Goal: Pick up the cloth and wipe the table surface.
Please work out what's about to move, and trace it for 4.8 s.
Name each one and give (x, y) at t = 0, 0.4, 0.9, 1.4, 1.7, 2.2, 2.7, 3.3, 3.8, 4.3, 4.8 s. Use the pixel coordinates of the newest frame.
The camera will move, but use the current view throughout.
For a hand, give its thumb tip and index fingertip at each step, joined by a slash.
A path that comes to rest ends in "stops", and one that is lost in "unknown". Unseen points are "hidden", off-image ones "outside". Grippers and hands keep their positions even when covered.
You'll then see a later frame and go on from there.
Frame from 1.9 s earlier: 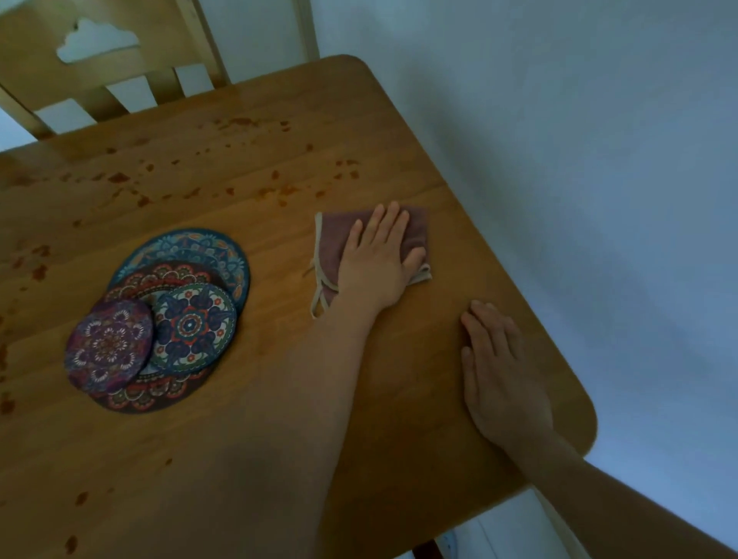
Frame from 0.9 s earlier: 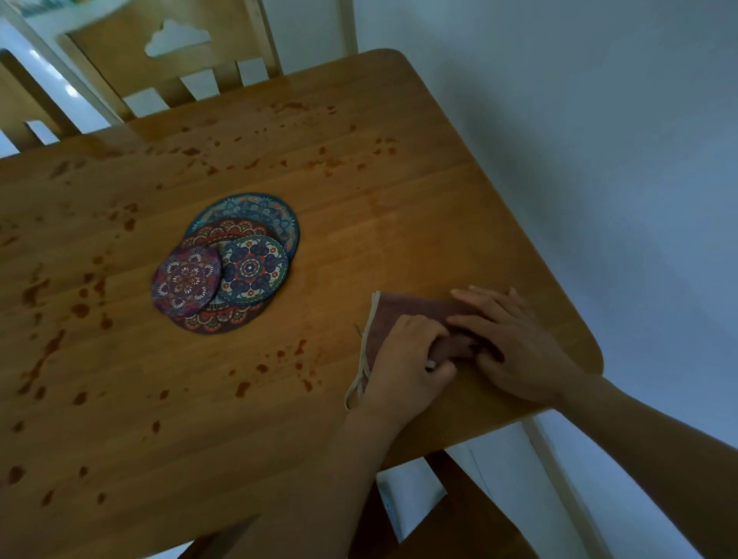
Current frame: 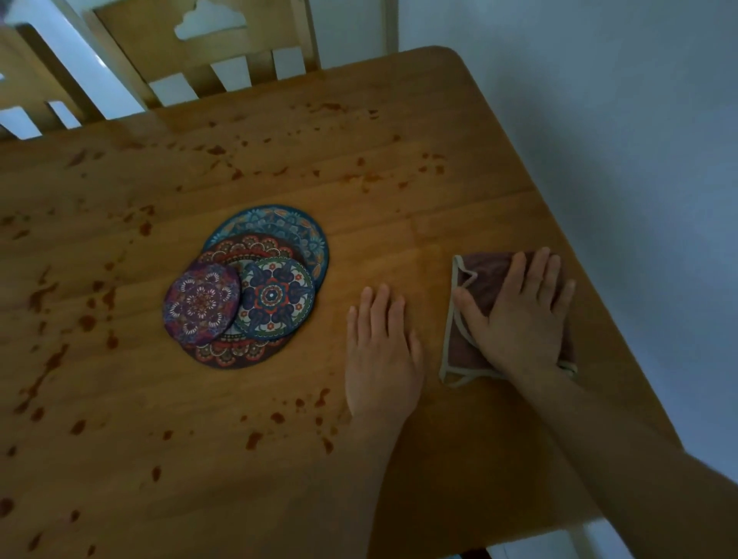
mauve cloth with beige trim: (507, 316) (427, 261) (540, 361) (460, 339) (518, 462) (525, 312) (545, 388) (394, 250) (509, 377) (460, 353) (354, 406)
left hand: (411, 329)/(396, 298) (411, 318)/(385, 289) (406, 319)/(379, 289) (408, 317)/(382, 290) (410, 327)/(388, 298) (409, 324)/(390, 297) (406, 326)/(392, 299) (403, 332)/(393, 314) (404, 335)/(398, 324) (269, 432)/(254, 411) (238, 472)/(226, 451)
right hand: (464, 289)/(525, 256) (385, 245)/(405, 206) (499, 342)/(484, 299) (421, 323)/(433, 277) (475, 458)/(473, 395) (490, 285)/(522, 251) (507, 367)/(508, 320) (360, 249)/(355, 213) (471, 375)/(471, 319) (430, 327)/(446, 290) (299, 408)/(325, 341)

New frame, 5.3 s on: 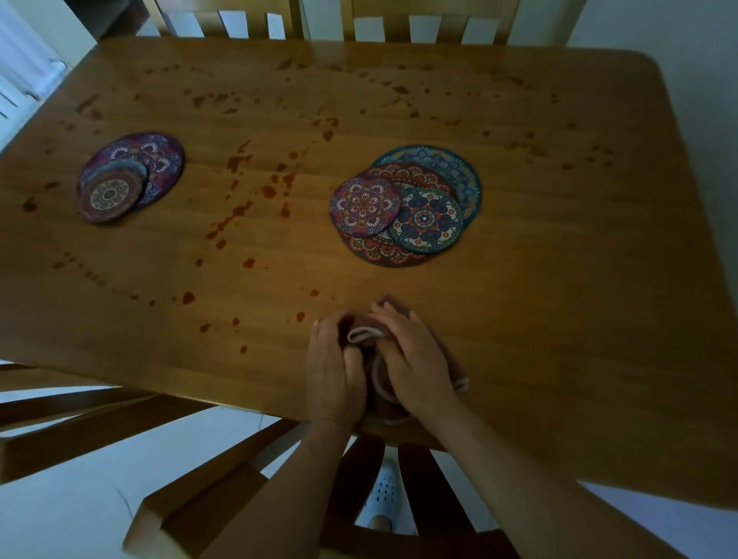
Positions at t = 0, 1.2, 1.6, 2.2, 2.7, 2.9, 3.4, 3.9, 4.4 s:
mauve cloth with beige trim: (399, 360) (511, 247) (506, 253) (455, 330) (497, 286) (476, 319) (354, 321) (304, 256) (332, 314)
left hand: (349, 341)/(354, 318) (537, 272)/(535, 234) (529, 273)/(528, 241) (472, 365)/(477, 326) (526, 302)/(526, 269) (503, 347)/(505, 310) (375, 337)/(368, 299) (332, 257)/(313, 228) (343, 319)/(344, 301)
right hand: (379, 330)/(362, 311) (545, 310)/(561, 283) (547, 307)/(563, 278) (541, 307)/(563, 278) (546, 308)/(564, 277) (547, 309)/(563, 277) (529, 307)/(543, 275) (445, 294)/(454, 265) (426, 302)/(431, 265)

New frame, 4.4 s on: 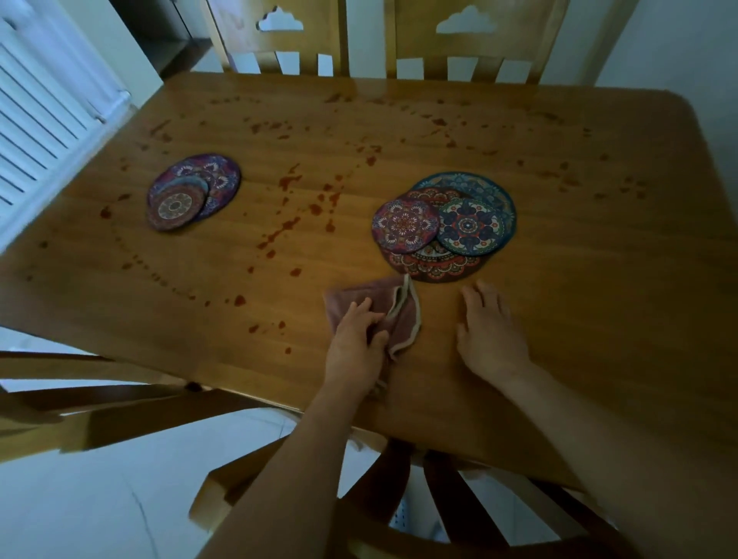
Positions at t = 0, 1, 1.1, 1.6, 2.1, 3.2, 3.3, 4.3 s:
mauve cloth with beige trim: (371, 323) (385, 312) (385, 303) (411, 281) (431, 282) (413, 328) (390, 331) (337, 347)
left hand: (382, 328)/(382, 312) (363, 249)/(365, 248) (379, 239)/(381, 237) (425, 212)/(420, 212) (383, 187)/(385, 191) (461, 326)/(425, 288) (434, 327)/(406, 294) (369, 325)/(355, 296)
right hand: (461, 317)/(466, 283) (353, 223)/(365, 221) (360, 246)/(372, 238) (433, 212)/(436, 222) (452, 185)/(443, 195) (464, 283)/(455, 287) (449, 291)/(444, 290) (404, 319)/(399, 298)

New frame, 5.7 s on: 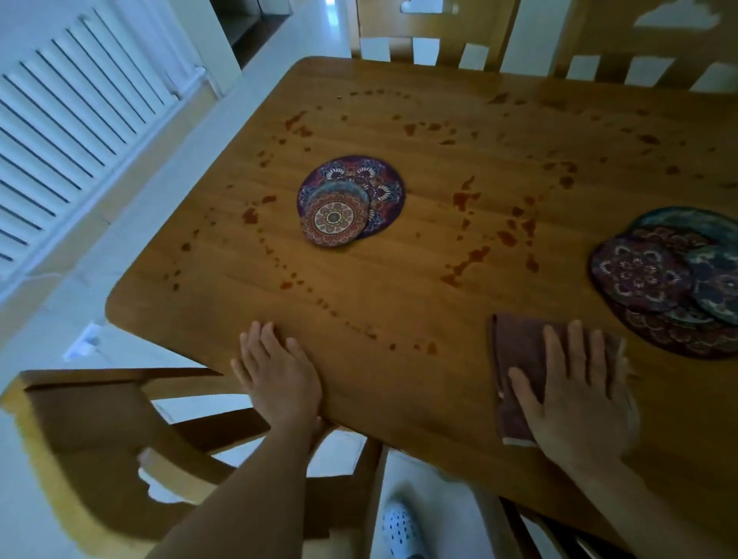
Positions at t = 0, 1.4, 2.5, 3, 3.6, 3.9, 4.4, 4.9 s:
mauve cloth with beige trim: (560, 380) (408, 371) (563, 378) (537, 273) (447, 286) (444, 312) (502, 307) (470, 373)
left hand: (283, 339)/(267, 327) (276, 339)/(267, 326) (388, 298)/(377, 282) (390, 301)/(378, 283) (387, 299)/(377, 283) (385, 297)/(377, 282) (388, 295)/(379, 279) (390, 289)/(371, 274)
right hand: (517, 369)/(554, 343) (413, 328)/(406, 280) (537, 363)/(564, 334) (529, 245)/(547, 232) (418, 270)/(413, 250) (429, 280)/(408, 274) (470, 286)/(478, 256) (432, 366)/(416, 336)

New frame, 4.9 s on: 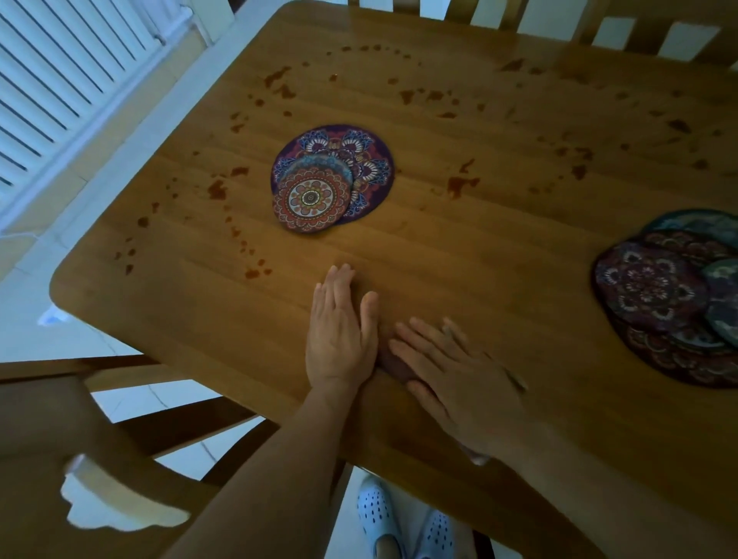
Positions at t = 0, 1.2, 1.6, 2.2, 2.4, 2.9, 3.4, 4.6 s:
mauve cloth with beige trim: (452, 390) (451, 344) (452, 320) (428, 311) (424, 270) (454, 192) (477, 225) (428, 274)
left hand: (368, 291)/(350, 269) (387, 308)/(381, 297) (486, 369)/(468, 354) (379, 248)/(389, 247) (335, 164)/(359, 165) (314, 108)/(320, 97) (280, 131)/(301, 119) (329, 262)/(332, 256)
right hand: (410, 379)/(396, 343) (506, 347)/(514, 347) (512, 350)/(509, 356) (512, 295)/(530, 267) (581, 240)/(569, 232) (718, 166)/(725, 132) outside (493, 250)/(503, 256)

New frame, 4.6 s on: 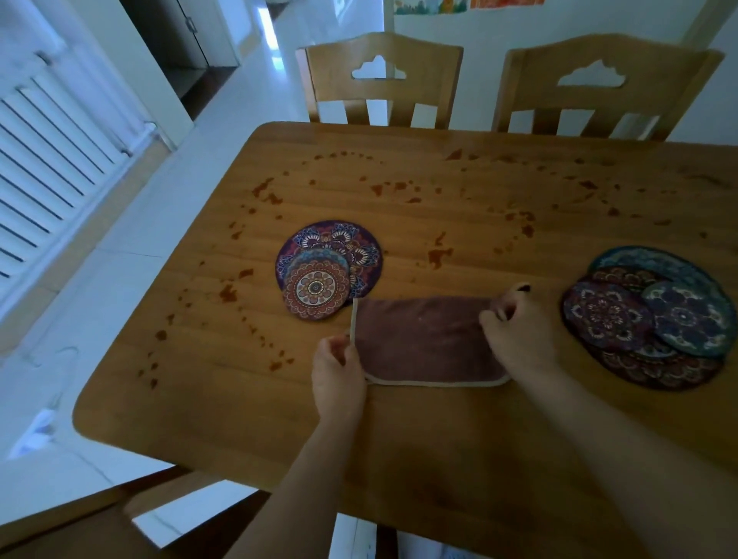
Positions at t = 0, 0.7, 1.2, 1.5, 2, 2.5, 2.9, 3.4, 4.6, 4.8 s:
mauve cloth with beige trim: (432, 340) (419, 368) (458, 306) (405, 340) (521, 375) (473, 443) (431, 386) (416, 289) (486, 356) (488, 343)
left hand: (346, 345)/(346, 338) (352, 361)/(346, 357) (362, 366)/(355, 349) (357, 356)/(348, 343) (366, 368)/(351, 347) (366, 371)/(351, 348) (362, 365)/(352, 350) stops
right hand: (480, 311)/(489, 314) (384, 378)/(382, 341) (426, 292)/(451, 270) (368, 336)/(383, 302) (480, 367)/(489, 331) (447, 470)/(444, 405) (390, 405)/(393, 355) (379, 289)/(393, 259) (511, 308)/(513, 290) (456, 338)/(464, 308)

